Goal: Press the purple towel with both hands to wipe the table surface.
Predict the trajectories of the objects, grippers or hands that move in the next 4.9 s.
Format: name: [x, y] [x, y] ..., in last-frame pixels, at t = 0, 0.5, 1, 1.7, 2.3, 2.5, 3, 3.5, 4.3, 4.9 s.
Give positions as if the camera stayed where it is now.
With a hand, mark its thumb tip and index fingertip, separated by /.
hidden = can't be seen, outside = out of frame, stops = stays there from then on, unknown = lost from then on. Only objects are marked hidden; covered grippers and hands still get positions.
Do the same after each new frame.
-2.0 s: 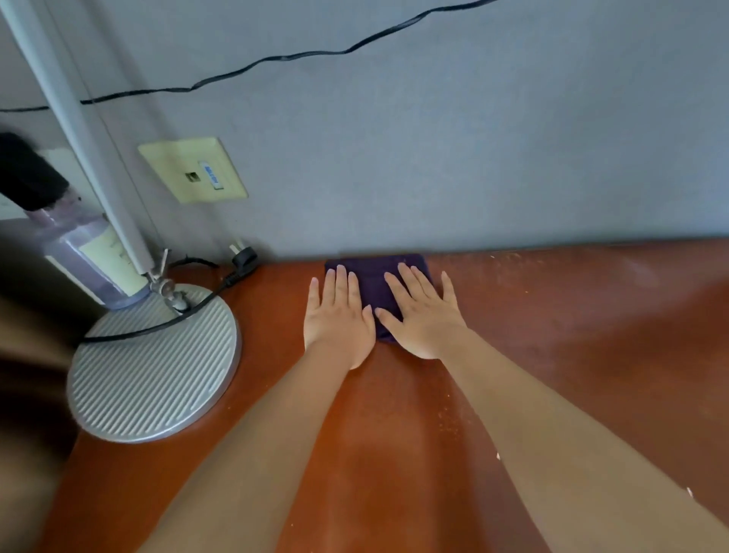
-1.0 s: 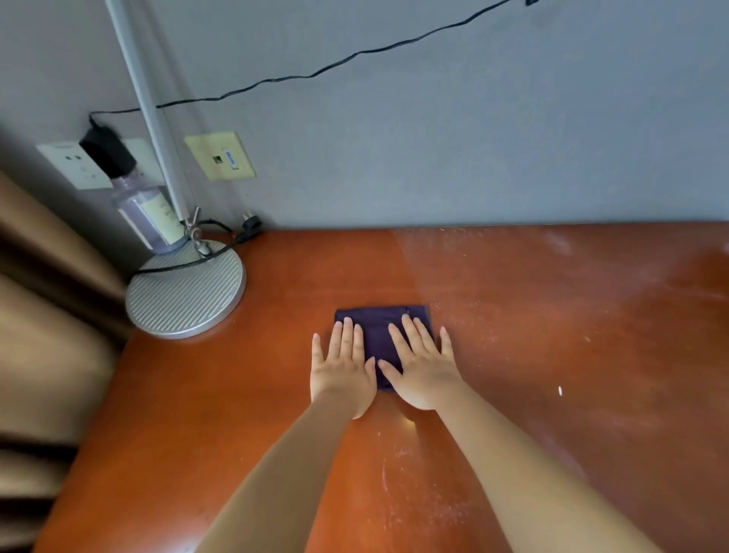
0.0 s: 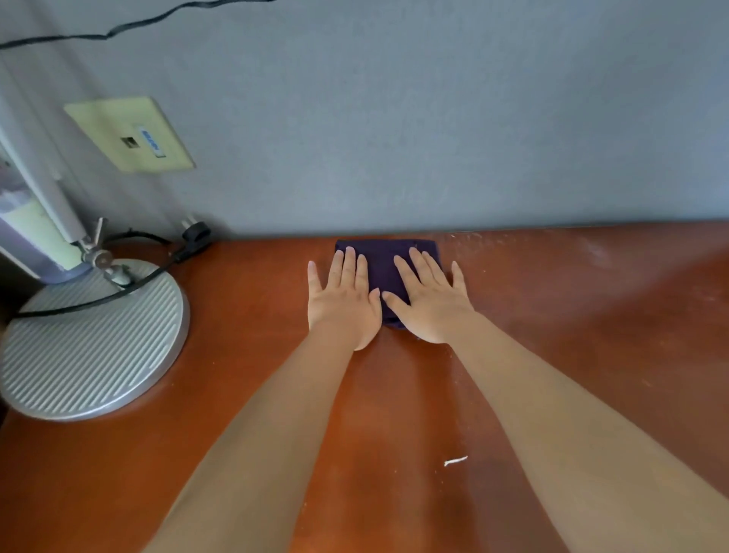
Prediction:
purple towel: [385, 282] [392, 271] [399, 286] [410, 297] [413, 271] [414, 264] [429, 359] [422, 309] [430, 383] [429, 364]
left hand: [373, 284]/[358, 251] [379, 275]/[363, 244] [387, 292]/[371, 258] [397, 304]/[379, 268] [403, 275]/[385, 243] [403, 268]/[385, 238] [417, 370]/[397, 326] [411, 316]/[392, 280] [416, 391]/[398, 343] [416, 376]/[396, 332]
right hand: [386, 291]/[397, 253] [392, 281]/[403, 246] [400, 297]/[411, 258] [411, 309]/[421, 270] [415, 279]/[424, 243] [416, 271]/[423, 237] [431, 375]/[442, 326] [424, 318]/[432, 279] [431, 398]/[442, 348] [431, 381]/[441, 332]

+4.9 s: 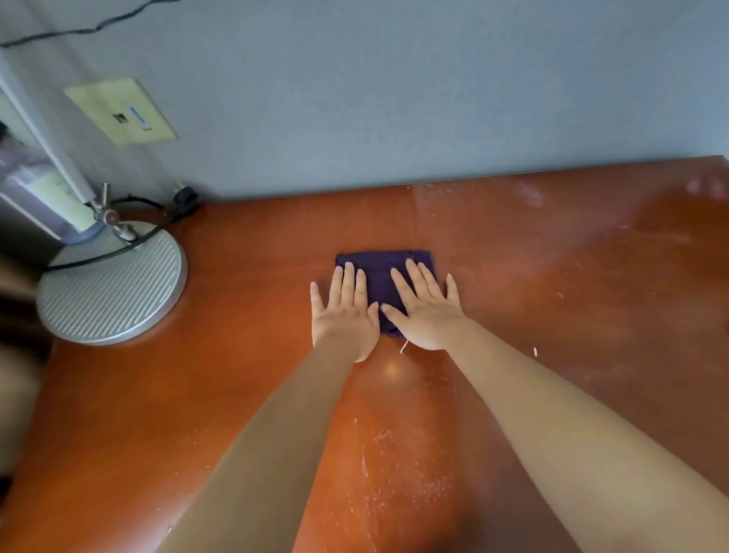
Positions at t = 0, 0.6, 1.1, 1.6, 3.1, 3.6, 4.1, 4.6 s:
purple towel: [384, 292] [382, 307] [380, 311] [373, 371] [400, 399] [382, 359] [366, 430] [351, 408]
left hand: [373, 300]/[357, 269] [373, 315]/[357, 281] [366, 321]/[353, 287] [357, 386]/[343, 344] [384, 416]/[371, 369] [365, 374]/[352, 334] [350, 458]/[339, 403] [333, 435]/[324, 384]
right hand: [385, 304]/[395, 267] [384, 319]/[393, 281] [382, 325]/[392, 286] [388, 386]/[384, 342] [409, 411]/[410, 363] [391, 375]/[392, 330] [383, 449]/[375, 394] [367, 430]/[363, 378]

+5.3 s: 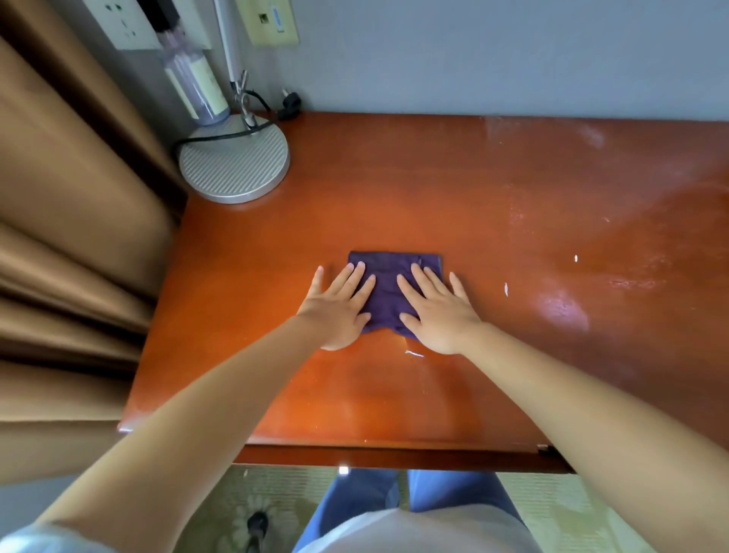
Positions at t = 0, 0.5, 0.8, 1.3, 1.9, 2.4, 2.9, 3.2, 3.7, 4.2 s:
purple towel: [391, 292] [388, 315] [386, 321] [400, 361] [400, 356] [436, 360] [428, 373] [452, 362] [472, 349] [477, 386]
left hand: [369, 310]/[371, 273] [372, 340]/[372, 298] [380, 353]/[371, 309] [378, 409]/[390, 377] [382, 378]/[384, 318] [435, 386]/[420, 320] [426, 407]/[407, 338] [448, 407]/[434, 324] [460, 392]/[452, 320] [468, 415]/[455, 349]
right hand: [402, 309]/[401, 271] [401, 330]/[392, 292] [408, 333]/[391, 299] [416, 375]/[405, 354] [400, 384]/[412, 338] [460, 382]/[448, 334] [433, 396]/[437, 347] [459, 392]/[464, 343] [479, 379]/[483, 328] [493, 423]/[491, 362]

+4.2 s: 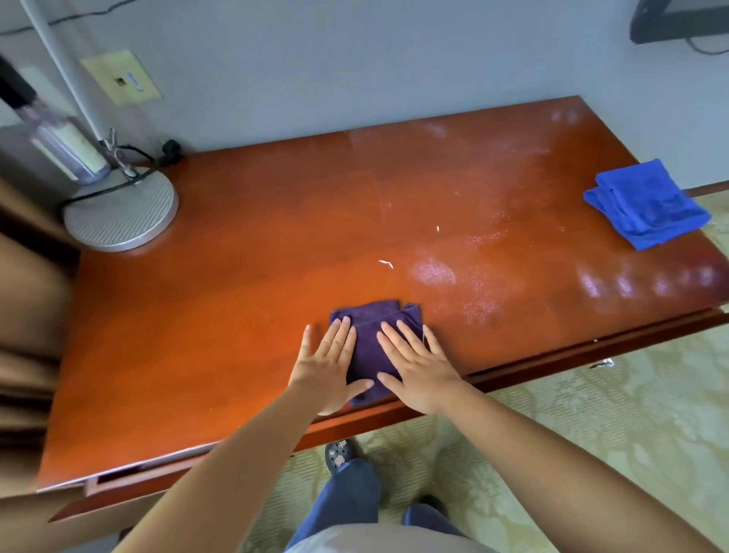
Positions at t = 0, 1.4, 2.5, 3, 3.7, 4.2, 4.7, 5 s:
purple towel: [371, 349] [397, 313] [396, 290] [392, 276] [392, 294] [408, 334] [426, 315] [419, 286]
left hand: [371, 376]/[352, 325] [391, 340]/[372, 295] [390, 319]/[375, 280] [390, 306]/[371, 261] [391, 327]/[371, 284] [410, 369]/[386, 321] [427, 347]/[406, 298] [417, 316]/[397, 271]
right hand: [381, 372]/[380, 326] [402, 340]/[400, 297] [397, 314]/[399, 275] [396, 299]/[394, 261] [401, 319]/[395, 280] [420, 361]/[412, 318] [434, 339]/[429, 297] [423, 307]/[420, 269]

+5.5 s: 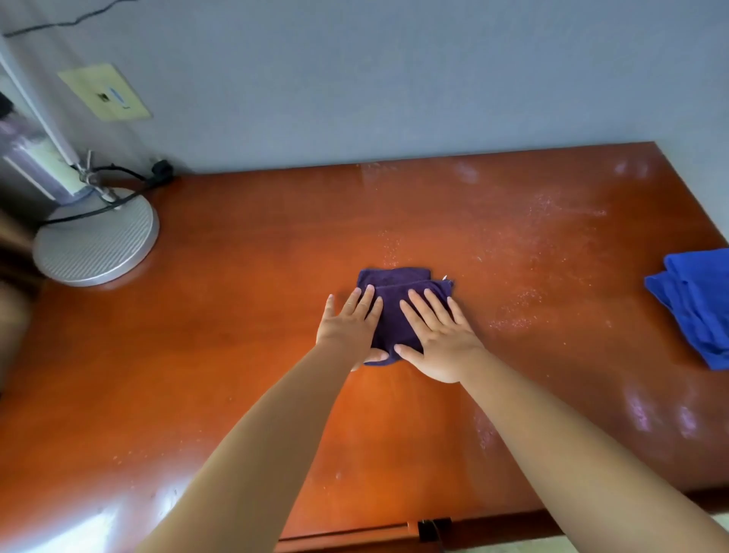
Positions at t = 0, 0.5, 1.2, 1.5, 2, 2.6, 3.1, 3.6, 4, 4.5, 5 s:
purple towel: [396, 315] [395, 324] [395, 271] [377, 310] [334, 293] [377, 239] [401, 270] [370, 274] [382, 221] [382, 188] [379, 232]
left hand: [389, 348]/[379, 293] [386, 358]/[377, 302] [384, 303]/[377, 255] [370, 342]/[359, 292] [332, 325]/[315, 277] [372, 266]/[361, 223] [392, 298]/[380, 253] [365, 304]/[352, 254] [376, 247]/[367, 203] [378, 213]/[366, 173] [373, 261]/[360, 216]
right hand: [396, 341]/[403, 296] [394, 353]/[405, 308] [391, 298]/[401, 259] [378, 338]/[386, 294] [339, 318]/[341, 275] [379, 260]/[386, 224] [400, 291]/[408, 252] [370, 297]/[376, 256] [381, 239]/[388, 204] [383, 205]/[389, 173] [382, 251]/[385, 216]

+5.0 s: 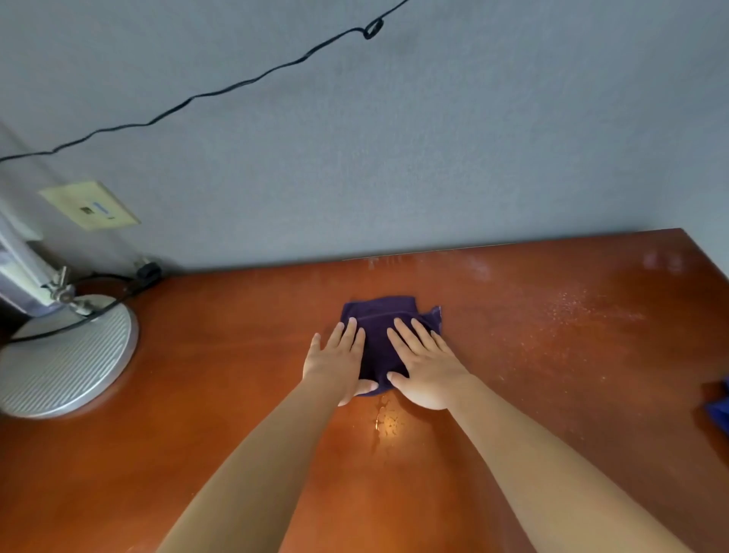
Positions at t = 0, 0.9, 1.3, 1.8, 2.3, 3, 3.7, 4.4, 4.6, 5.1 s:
purple towel: [383, 343] [387, 281] [372, 334] [363, 305] [372, 275] [390, 296] [399, 285] [401, 329] [401, 328] [402, 314]
left hand: [377, 379]/[361, 323] [385, 307]/[367, 263] [370, 370]/[351, 318] [365, 335]/[343, 286] [373, 297]/[350, 256] [387, 325]/[372, 276] [396, 311]/[381, 262] [397, 361]/[383, 307] [393, 358]/[384, 299] [388, 322]/[382, 291]
right hand: [387, 367]/[389, 323] [393, 295]/[394, 265] [380, 352]/[379, 315] [370, 318]/[368, 285] [378, 283]/[377, 255] [401, 309]/[400, 277] [405, 301]/[411, 270] [410, 351]/[413, 310] [410, 350]/[412, 308] [408, 329]/[415, 292]

